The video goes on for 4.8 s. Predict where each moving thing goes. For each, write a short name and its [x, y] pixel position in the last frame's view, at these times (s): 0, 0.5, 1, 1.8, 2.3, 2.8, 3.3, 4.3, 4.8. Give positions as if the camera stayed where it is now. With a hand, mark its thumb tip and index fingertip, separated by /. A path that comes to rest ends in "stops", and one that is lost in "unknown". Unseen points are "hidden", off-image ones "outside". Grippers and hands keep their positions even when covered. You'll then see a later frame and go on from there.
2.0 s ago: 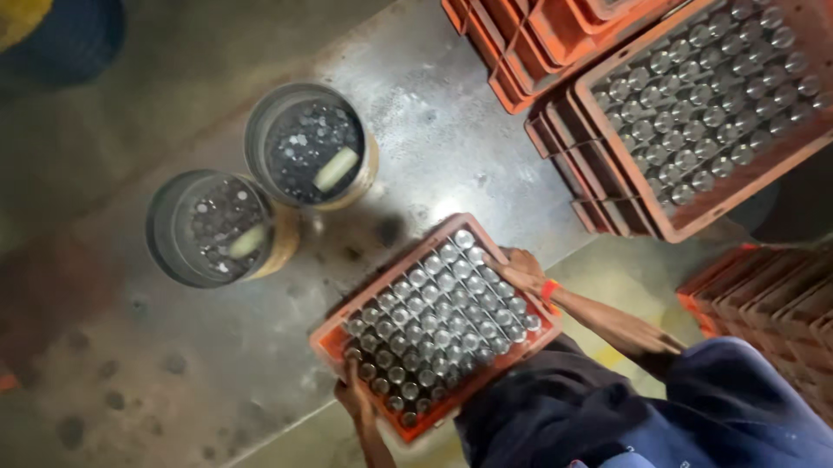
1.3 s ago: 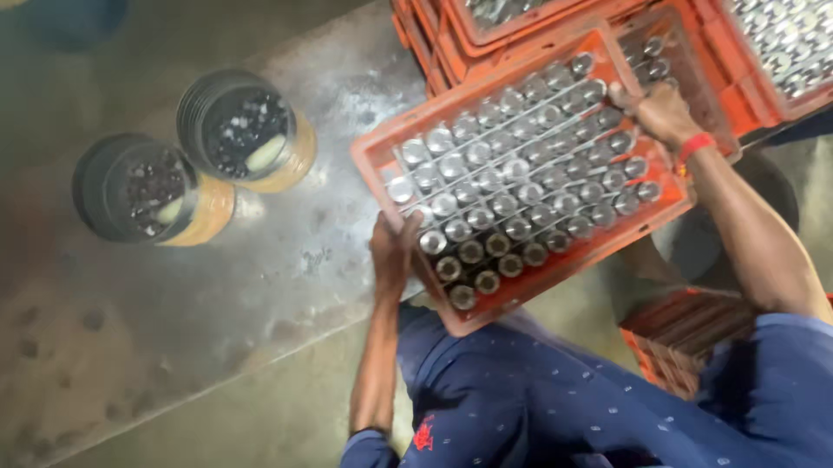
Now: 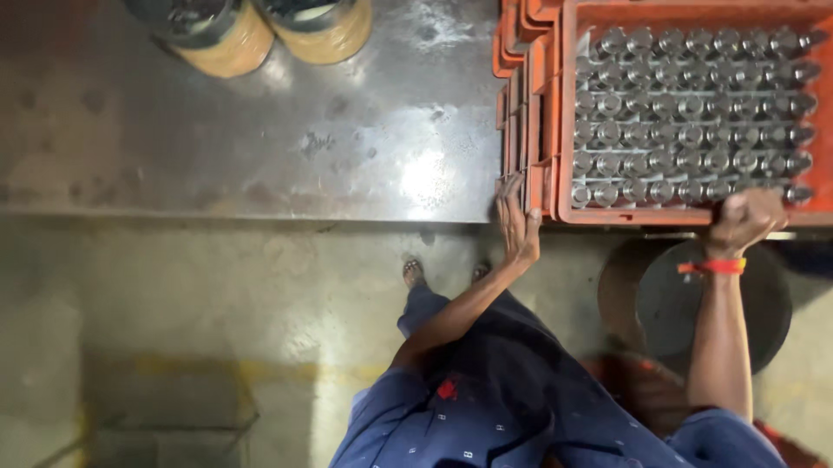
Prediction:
orange crate of metal cylinders: [696, 114] [685, 105] [688, 104] [603, 161] hidden hidden hidden hidden hidden
left hand: [538, 206]/[520, 173] [525, 202]/[522, 170] [497, 202]/[470, 179] [387, 374]/[385, 387] [213, 323]/[213, 330] [152, 307]/[154, 314] [107, 327]/[115, 333] outside outside
right hand: [739, 184]/[738, 207] [709, 183]/[714, 210] [704, 155]/[718, 163] [404, 314]/[396, 298] [279, 272]/[283, 256] [158, 236]/[157, 226] [56, 233]/[54, 223] outside [60, 101]/[84, 92]

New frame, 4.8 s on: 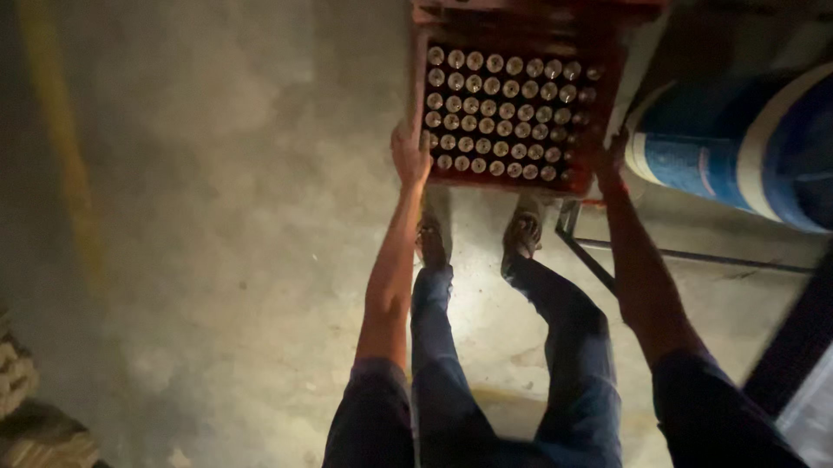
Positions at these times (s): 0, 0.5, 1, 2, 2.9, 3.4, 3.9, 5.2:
faded red crate of metal cylinders: [510, 114] [499, 146] [450, 270] [688, 315] outside outside outside outside
left hand: [435, 99]/[411, 84] [425, 132]/[411, 134] [382, 278]/[374, 288] [668, 341]/[611, 318] outside outside outside outside
right hand: [577, 92]/[623, 78] [563, 94]/[584, 93] [507, 222]/[516, 229] outside outside outside outside unknown

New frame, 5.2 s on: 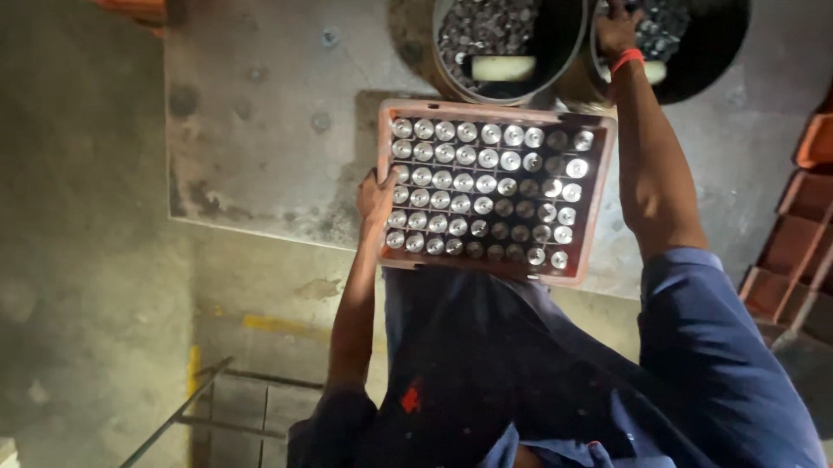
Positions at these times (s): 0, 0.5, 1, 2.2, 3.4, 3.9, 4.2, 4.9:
handful of small dark caps: hidden hidden [652, 26] [480, 183] [444, 212] [259, 96] [383, 161] [426, 189]
left hand: [401, 157]/[388, 165] [401, 155]/[389, 168] [405, 150]/[394, 158] [414, 163]/[408, 151] [447, 180]/[462, 183] [237, 60]/[257, 71] [377, 127]/[387, 137] [425, 163]/[435, 171]

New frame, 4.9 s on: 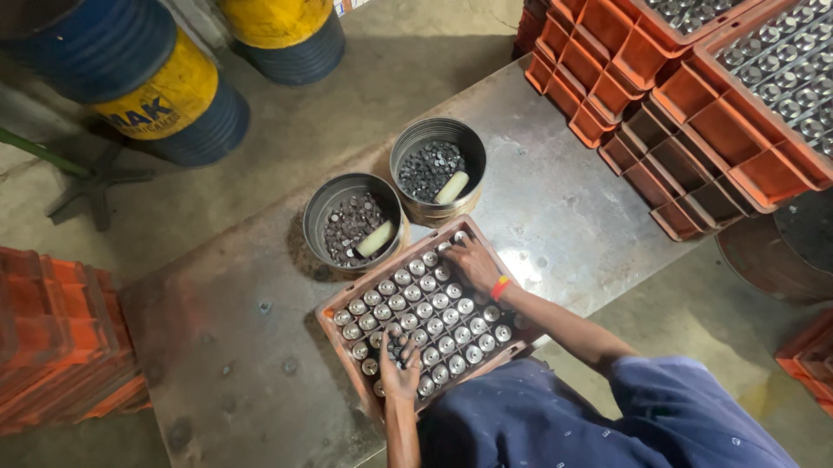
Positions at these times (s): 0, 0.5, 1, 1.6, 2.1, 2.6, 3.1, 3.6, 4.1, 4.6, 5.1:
handful of small dark caps: [398, 351] [400, 355] [399, 352] [401, 357] [403, 358] [405, 356] [401, 352] [316, 376] [395, 351] [396, 351] [308, 391]
left hand: [383, 334]/[394, 333] [383, 338]/[395, 337] [382, 339]/[392, 333] [384, 341]/[393, 337] [385, 339]/[394, 334] [387, 337]/[395, 333] [383, 337]/[392, 334] [300, 356]/[309, 354] [377, 334]/[388, 333] [380, 332]/[389, 330] [277, 382]/[289, 380]
right hand: [450, 260]/[436, 247] [452, 249]/[440, 240] [455, 249]/[447, 227] [460, 243]/[450, 231] [459, 241]/[449, 234] [459, 243]/[448, 236] [448, 243]/[447, 231] [449, 233]/[449, 226] stops

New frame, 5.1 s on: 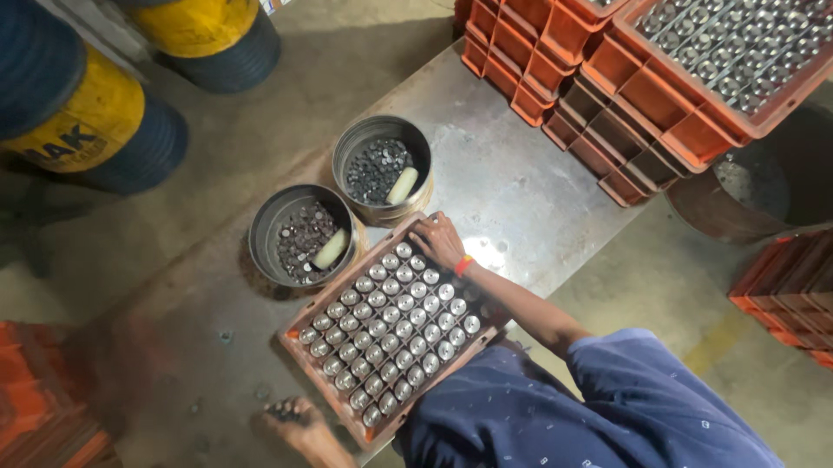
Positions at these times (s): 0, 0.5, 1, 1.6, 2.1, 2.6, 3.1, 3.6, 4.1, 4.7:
handful of small dark caps: [286, 413] [298, 410] [244, 450] [339, 382] [359, 369] [363, 370] [365, 367] [364, 367] [367, 365] [384, 351]
left hand: [251, 411]/[264, 406] [264, 400]/[273, 398] [221, 425]/[233, 419] [312, 367]/[321, 364] [339, 356]/[346, 352] [343, 357]/[351, 352] [347, 353]/[356, 349] [346, 352]/[355, 349] [351, 352]/[359, 345] [368, 338]/[373, 330]

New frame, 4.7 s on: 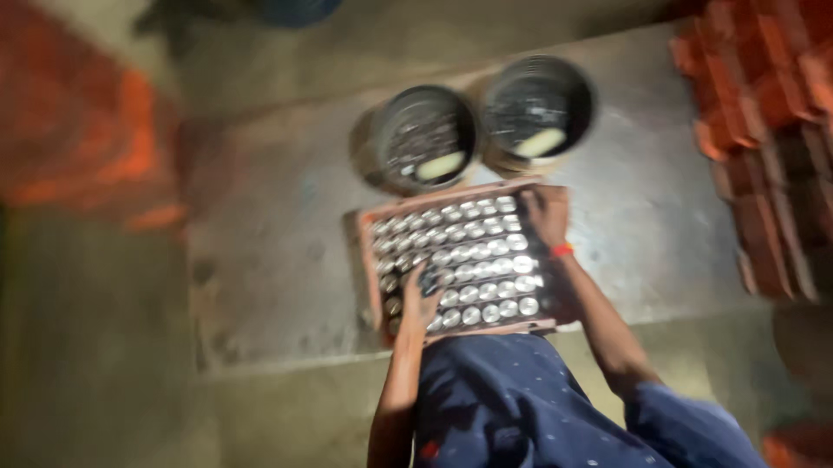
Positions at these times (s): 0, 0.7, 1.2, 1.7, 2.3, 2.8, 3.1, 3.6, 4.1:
handful of small dark caps: [429, 281] [452, 274] [442, 294] [419, 288] [420, 291] [420, 304] [421, 308] [446, 282] [459, 275]
left hand: [422, 261]/[429, 258] [447, 266]/[457, 254] [439, 275]/[448, 268] [415, 264]/[427, 265] [412, 261]/[420, 271] [410, 288]/[421, 286] [414, 288]/[423, 285] [443, 262]/[447, 255] [453, 264]/[459, 260]
right hand: [522, 187]/[526, 181] [482, 254]/[478, 245] [444, 287]/[443, 278] [462, 255]/[463, 245] [484, 213]/[481, 201] [509, 207]/[506, 193] [515, 201]/[508, 194] [507, 204]/[508, 186] [470, 251]/[469, 250]

